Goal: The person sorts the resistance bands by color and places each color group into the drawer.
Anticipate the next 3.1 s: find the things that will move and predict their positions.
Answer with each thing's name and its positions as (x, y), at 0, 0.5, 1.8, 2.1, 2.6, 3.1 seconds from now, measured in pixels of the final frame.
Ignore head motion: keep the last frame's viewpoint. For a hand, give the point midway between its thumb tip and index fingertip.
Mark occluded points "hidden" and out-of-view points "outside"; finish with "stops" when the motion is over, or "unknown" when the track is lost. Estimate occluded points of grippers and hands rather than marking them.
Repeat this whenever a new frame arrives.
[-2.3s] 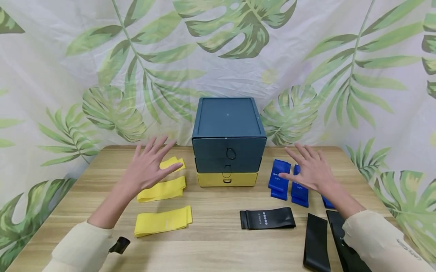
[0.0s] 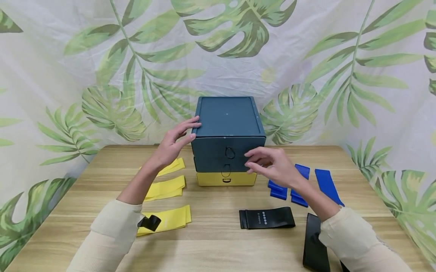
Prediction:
dark teal drawer with loop pull: (228, 147) (228, 147) (228, 154) (228, 158) (229, 164) (229, 164)
right hand: (235, 161) (221, 159) (221, 168) (221, 177) (222, 187) (222, 188)

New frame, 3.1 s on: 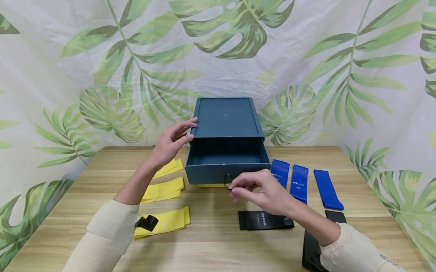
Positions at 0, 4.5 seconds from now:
blue resistance band: (279, 172) (281, 146)
right hand: (220, 190) (274, 126)

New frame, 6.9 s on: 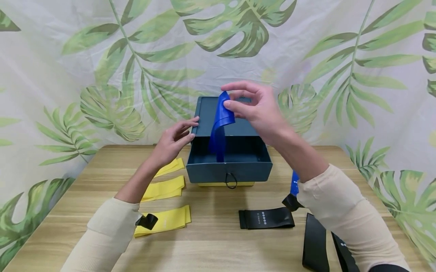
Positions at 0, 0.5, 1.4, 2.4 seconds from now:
blue resistance band: (220, 124) (205, 139) (232, 155) (227, 157)
right hand: (211, 96) (196, 120) (229, 141) (238, 141)

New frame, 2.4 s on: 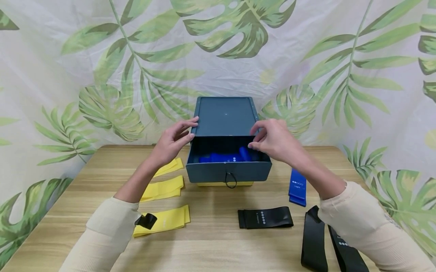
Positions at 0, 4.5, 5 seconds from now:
blue resistance band: (298, 187) (280, 141) (278, 126)
right hand: (238, 141) (273, 126) (273, 109)

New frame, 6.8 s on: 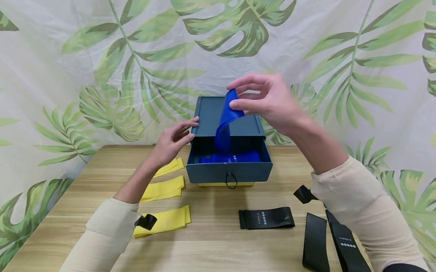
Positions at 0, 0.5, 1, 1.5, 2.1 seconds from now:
blue resistance band: (226, 121) (203, 132) (222, 147) (232, 152) (236, 153)
right hand: (217, 97) (192, 110) (215, 132) (228, 139) (236, 139)

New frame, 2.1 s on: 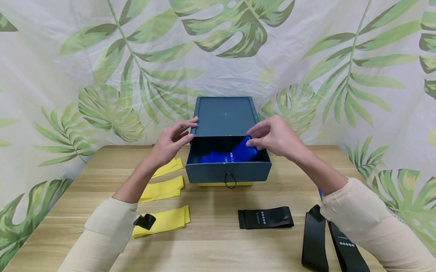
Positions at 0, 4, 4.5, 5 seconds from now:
blue resistance band: (235, 153) (226, 158) stops

